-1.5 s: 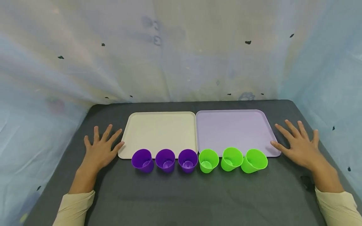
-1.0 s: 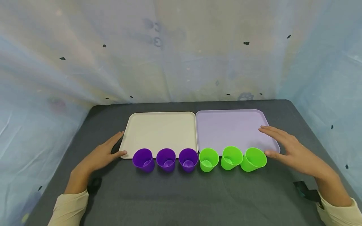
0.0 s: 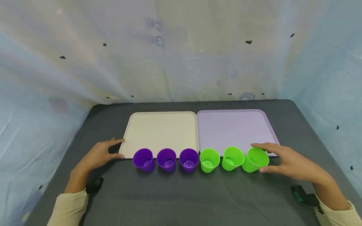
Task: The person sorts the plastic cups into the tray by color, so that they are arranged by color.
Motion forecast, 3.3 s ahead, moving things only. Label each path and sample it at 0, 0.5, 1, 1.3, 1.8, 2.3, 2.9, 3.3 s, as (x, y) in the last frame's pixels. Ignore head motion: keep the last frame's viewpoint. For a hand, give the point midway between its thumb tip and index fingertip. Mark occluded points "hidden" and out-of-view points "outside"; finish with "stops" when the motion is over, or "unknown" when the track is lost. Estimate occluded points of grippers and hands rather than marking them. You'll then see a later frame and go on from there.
green plastic cup: (256, 160) (256, 161) (259, 156) (260, 155) (262, 151) (263, 149) (257, 137) (246, 130)
right hand: (254, 159) (254, 160) (258, 155) (260, 154) (261, 150) (262, 148) (256, 136) (246, 129)

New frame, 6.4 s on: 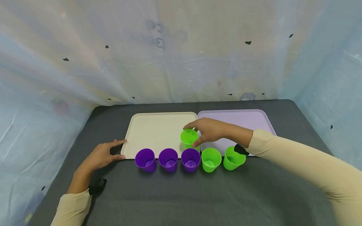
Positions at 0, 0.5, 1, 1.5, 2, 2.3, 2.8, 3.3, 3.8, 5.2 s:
green plastic cup: (234, 159) (234, 159) (234, 159) (234, 159) (234, 159) (234, 159) (234, 159) (234, 159) (235, 159) (244, 152)

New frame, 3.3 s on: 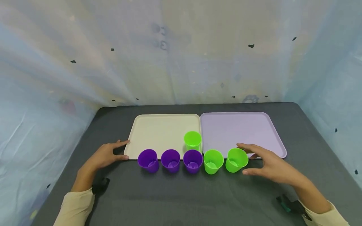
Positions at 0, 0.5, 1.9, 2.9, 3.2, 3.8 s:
green plastic cup: (237, 160) (237, 160) (246, 153) (247, 139) (243, 135) (228, 125)
right hand: (239, 159) (235, 159) (243, 152) (244, 136) (240, 133) (226, 125)

